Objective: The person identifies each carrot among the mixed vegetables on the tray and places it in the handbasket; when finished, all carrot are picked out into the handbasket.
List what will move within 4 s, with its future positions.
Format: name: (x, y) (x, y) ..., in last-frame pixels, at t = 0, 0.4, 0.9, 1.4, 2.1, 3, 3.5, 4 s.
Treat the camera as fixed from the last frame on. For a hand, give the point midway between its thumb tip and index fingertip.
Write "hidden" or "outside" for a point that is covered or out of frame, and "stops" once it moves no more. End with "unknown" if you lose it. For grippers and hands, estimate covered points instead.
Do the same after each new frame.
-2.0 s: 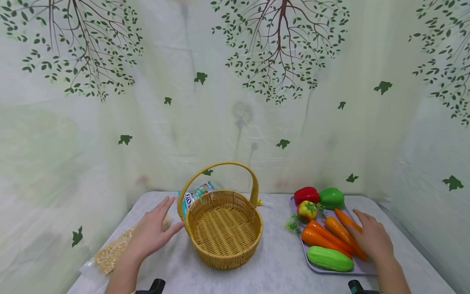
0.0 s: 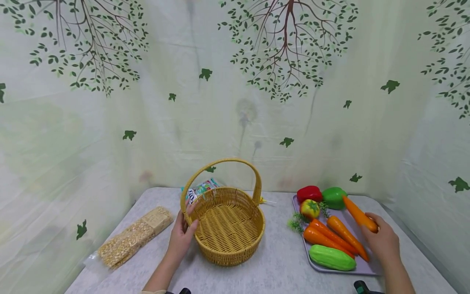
orange carrot with green top: (361, 216) (357, 211) (348, 207) (330, 204) (301, 208) (257, 213) (241, 216) (224, 218)
right hand: (358, 218) (354, 213) (344, 208) (329, 204) (302, 208) (259, 214) (242, 218) (223, 218)

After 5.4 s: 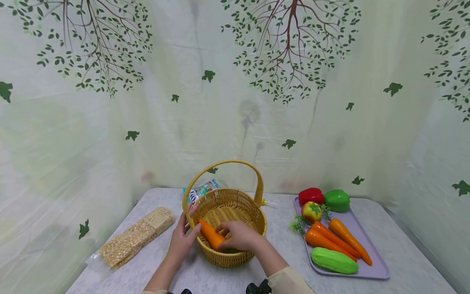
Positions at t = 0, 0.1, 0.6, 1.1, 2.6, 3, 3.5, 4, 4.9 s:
right hand: (209, 241) (210, 241) (211, 235) (216, 223) (246, 219) (261, 211) (292, 201) (315, 203) (332, 218)

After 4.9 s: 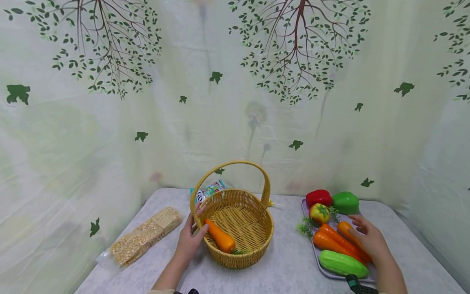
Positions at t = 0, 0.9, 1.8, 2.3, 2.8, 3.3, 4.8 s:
orange carrot with green top: (355, 238) (355, 239) (358, 230) (349, 222) (335, 220) (323, 218) (273, 223)
right hand: (341, 220) (341, 228) (347, 218) (336, 212) (322, 212) (310, 211) (261, 219)

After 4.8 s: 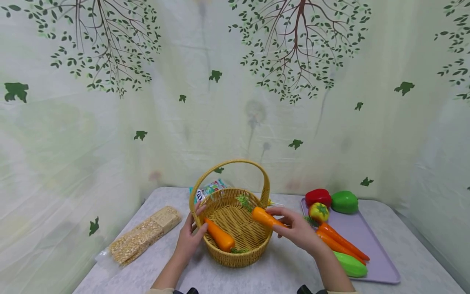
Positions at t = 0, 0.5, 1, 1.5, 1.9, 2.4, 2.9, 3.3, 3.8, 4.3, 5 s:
orange carrot with green top: (272, 222) (253, 219) (243, 219) (233, 225) (231, 232) (234, 232) stops
right hand: (260, 218) (241, 213) (230, 213) (222, 222) (222, 227) (223, 222) (227, 214) (233, 210) (241, 221) (253, 214) (284, 207)

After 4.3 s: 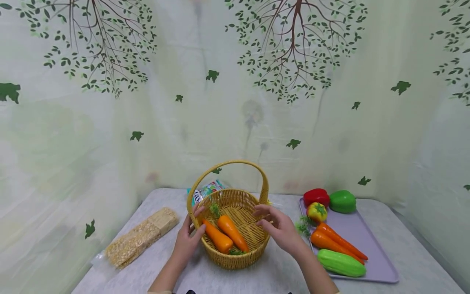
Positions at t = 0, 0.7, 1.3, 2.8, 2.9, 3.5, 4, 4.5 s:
right hand: (251, 214) (282, 207) (302, 207) (316, 225) stops

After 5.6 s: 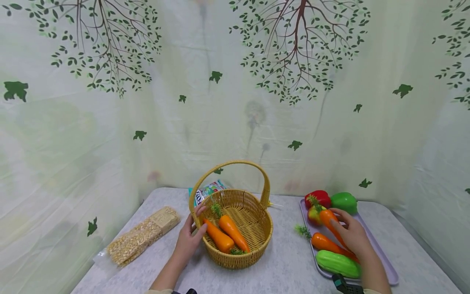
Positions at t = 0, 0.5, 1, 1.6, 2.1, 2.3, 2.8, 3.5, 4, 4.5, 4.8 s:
dark orange carrot with green top: (336, 228) (328, 225) (314, 222) (292, 223) (275, 224) (268, 224) (255, 217) (240, 222) (240, 225) stops
right hand: (322, 213) (312, 210) (300, 210) (278, 213) (262, 214) (257, 214) (245, 208) (227, 212) stops

